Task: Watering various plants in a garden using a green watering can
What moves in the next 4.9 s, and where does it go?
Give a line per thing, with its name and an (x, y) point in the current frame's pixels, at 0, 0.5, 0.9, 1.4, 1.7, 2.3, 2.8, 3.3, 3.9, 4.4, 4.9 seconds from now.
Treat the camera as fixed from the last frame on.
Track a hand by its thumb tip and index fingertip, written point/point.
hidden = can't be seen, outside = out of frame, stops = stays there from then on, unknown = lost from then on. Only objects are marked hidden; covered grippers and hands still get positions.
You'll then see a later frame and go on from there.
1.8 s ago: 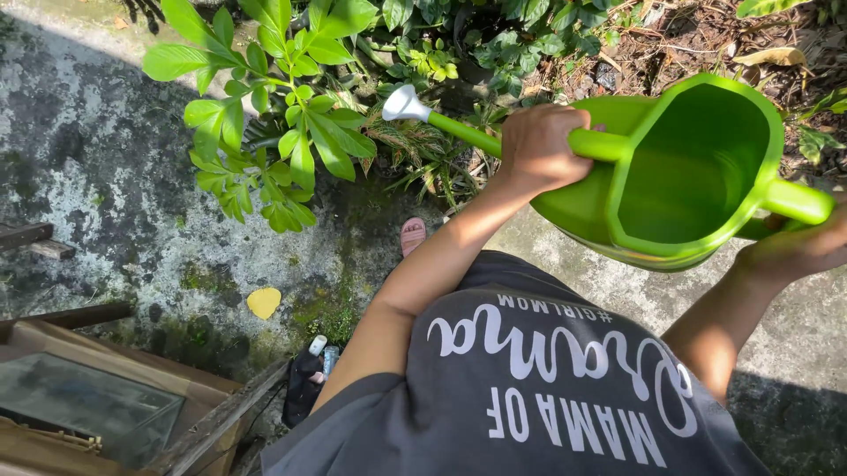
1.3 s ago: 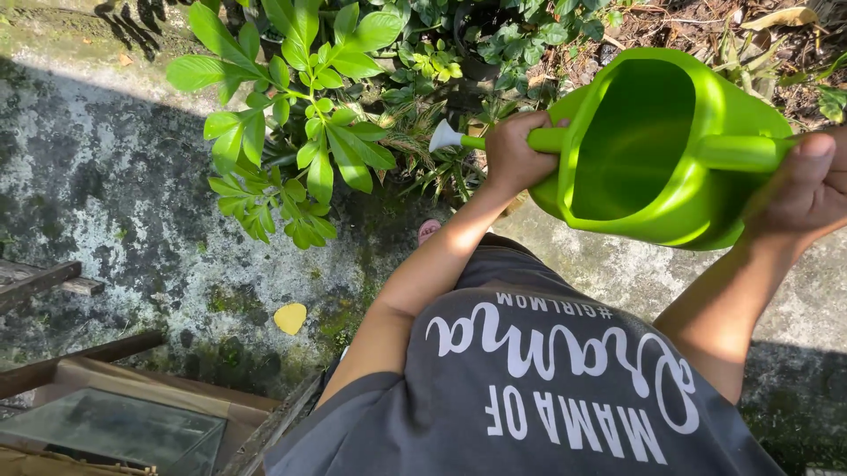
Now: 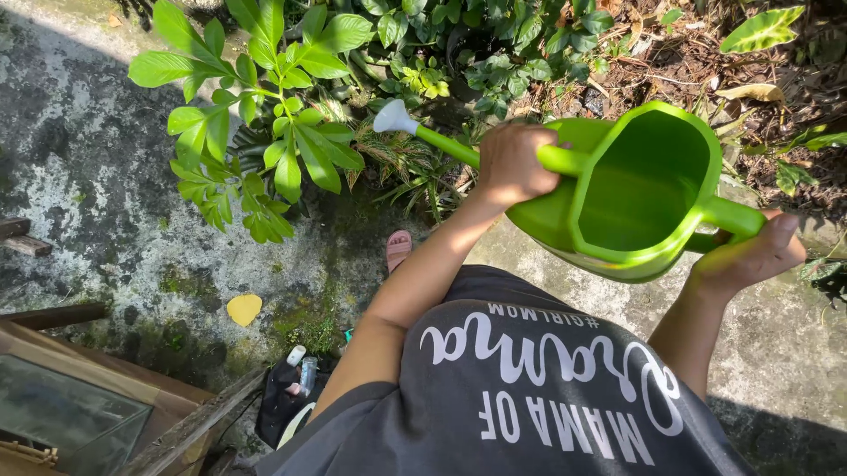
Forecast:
green watering can: (619, 196) (611, 181) (597, 203) (596, 200) (593, 194) (602, 210) (581, 194) (609, 211) (594, 206) (587, 200) (606, 211)
left hand: (554, 167)/(553, 157) (538, 159)/(531, 159) (530, 174)/(522, 172) (534, 161)/(520, 168) (521, 164)/(509, 167) (531, 165)/(521, 171) (517, 153)/(496, 169) (537, 167)/(529, 175) (530, 159)/(510, 164) (525, 161)/(508, 172) (556, 150)/(530, 167)
right hand: (797, 220)/(741, 225) (751, 141)/(730, 202) (752, 208)/(722, 256) (753, 214)/(723, 251) (701, 189)/(686, 236) (725, 210)/(684, 221) (689, 163)/(671, 189) (744, 208)/(707, 256) (715, 203)/(682, 245) (696, 173)/(683, 204) (729, 222)/(692, 263)

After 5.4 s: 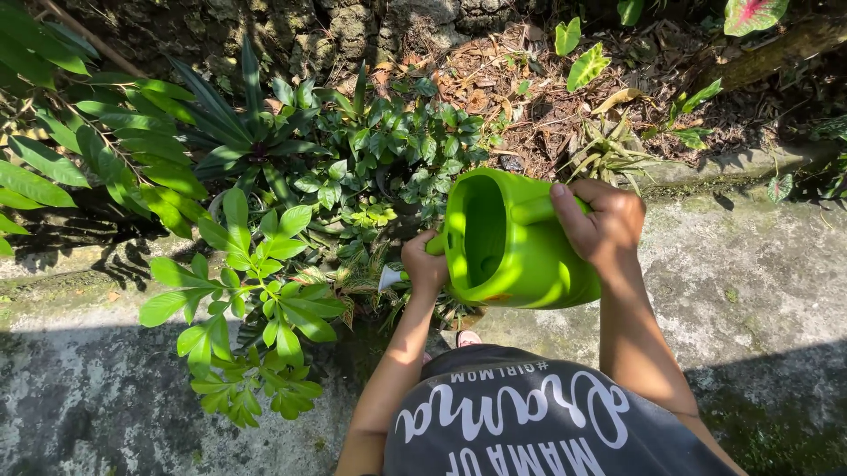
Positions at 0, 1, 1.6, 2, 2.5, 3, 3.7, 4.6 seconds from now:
green watering can: (513, 241) (514, 243) (495, 248) (520, 251) (523, 223) (523, 228) (509, 239) (493, 235)
left hand: (458, 231)/(446, 254) (452, 233)/(446, 249) (448, 237)/(437, 260) (463, 235)/(455, 248) (461, 225)/(453, 241) (461, 225)/(454, 241) (447, 220)/(439, 245) (432, 223)/(424, 245)
right hand: (564, 188)/(568, 213) (584, 195)/(592, 240) (539, 195)/(554, 219) (604, 208)/(609, 249) (574, 165)/(590, 201) (585, 170)/(592, 201) (589, 189)/(591, 232) (561, 181)/(563, 220)

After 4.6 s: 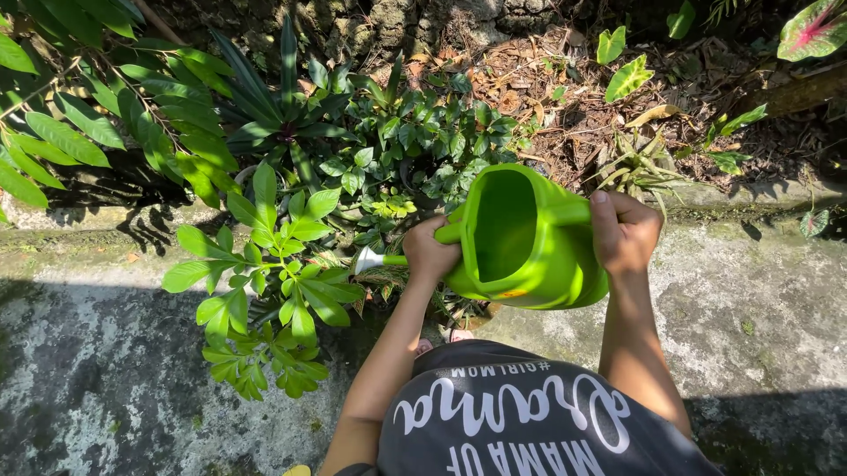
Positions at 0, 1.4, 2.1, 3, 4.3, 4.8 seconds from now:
green watering can: (524, 241) (514, 241) (506, 233) (510, 239) (527, 234) (531, 255)
left hand: (462, 222)/(452, 243) (456, 220)/(447, 241) (449, 227)/(437, 241) (450, 219)/(442, 237) (461, 236)/(456, 235) (470, 242)/(459, 252)
right hand: (602, 194)/(598, 233) (594, 195)/(594, 236) (560, 187)/(569, 221) (593, 196)/(583, 233) (590, 194)/(598, 224) (633, 217)/(620, 257)

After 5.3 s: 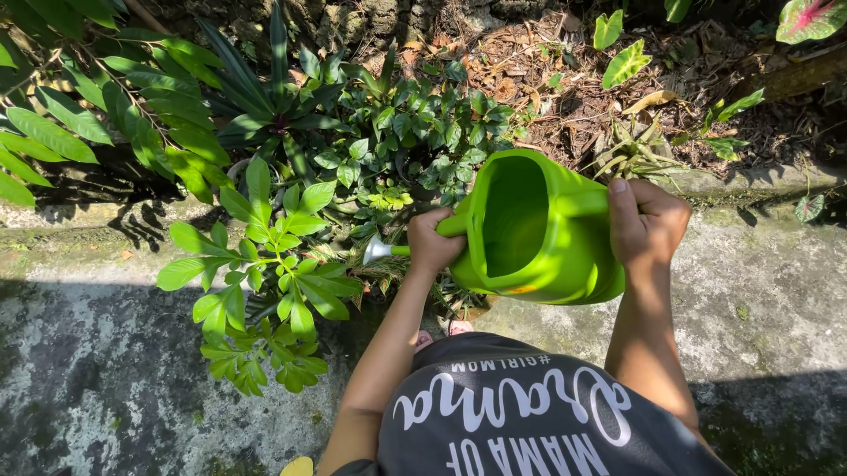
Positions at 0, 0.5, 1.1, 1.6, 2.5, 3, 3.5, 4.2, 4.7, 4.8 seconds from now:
left hand: (462, 224)/(458, 237) (467, 224)/(461, 237) (472, 222)/(467, 231) (467, 223)/(463, 236) (471, 222)/(464, 237) (468, 224)/(465, 232) (471, 226)/(468, 236) (323, 373)/(370, 432) (352, 372)/(378, 414) (364, 390)/(383, 427)
right hand: (621, 177)/(618, 224) (631, 182)/(615, 220) (656, 208)/(633, 234) (610, 164)/(618, 208) (615, 168)/(618, 211) (649, 200)/(625, 228) (635, 179)/(629, 227) (602, 182)/(612, 223) (643, 192)/(644, 238) (636, 190)/(645, 234)

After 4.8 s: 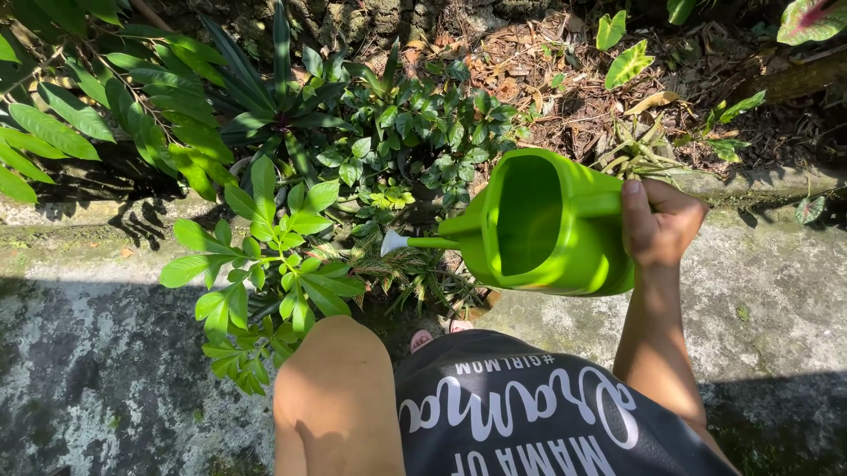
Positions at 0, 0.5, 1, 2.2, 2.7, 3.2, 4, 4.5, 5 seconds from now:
left hand: (357, 373)/(377, 411) (484, 296)/(498, 297) (485, 227)/(479, 215) (472, 222)/(464, 234) (476, 212)/(461, 233) (474, 221)/(465, 236) (476, 234)/(473, 238) (475, 218)/(465, 234) (479, 224)/(465, 241)
right hand: (633, 183)/(642, 227) (665, 198)/(659, 242) (646, 180)/(658, 231) (640, 195)/(624, 234) (620, 181)/(615, 224) (627, 181)/(622, 223) (637, 192)/(642, 241) (638, 180)/(635, 226) (599, 174)/(603, 207)

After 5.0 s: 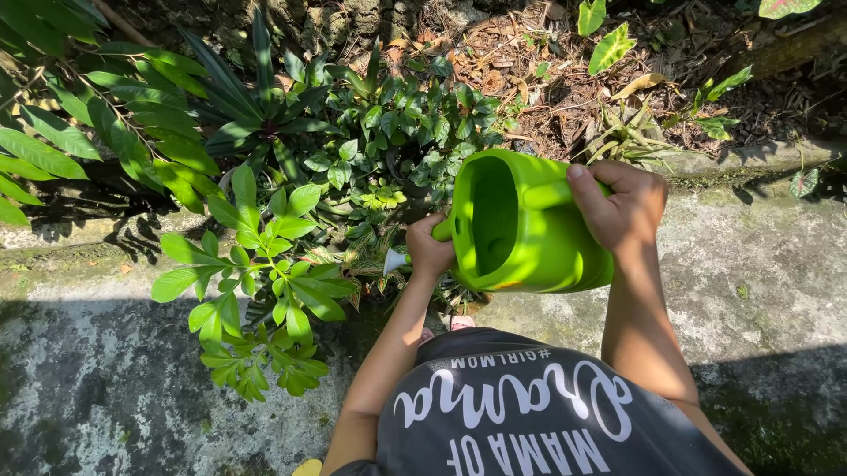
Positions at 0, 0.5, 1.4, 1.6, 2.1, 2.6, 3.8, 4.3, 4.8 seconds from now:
green watering can: (524, 223) (519, 226) (520, 227) (527, 222) (523, 228) (535, 221) (537, 238) (533, 218) (538, 232)
left hand: (466, 223)/(454, 241) (457, 218)/(447, 231) (462, 218)/(449, 233) (463, 219)/(453, 237) (471, 211)/(455, 235) (470, 223)/(461, 234) (485, 246)/(483, 206) unknown
right hand: (579, 167)/(586, 200) (618, 187)/(615, 228) (625, 184)/(606, 215) (600, 166)/(602, 209) (644, 191)/(616, 212) (610, 175)/(618, 162) (636, 214)/(636, 207) (575, 199)/(609, 174) (600, 209)/(622, 197)

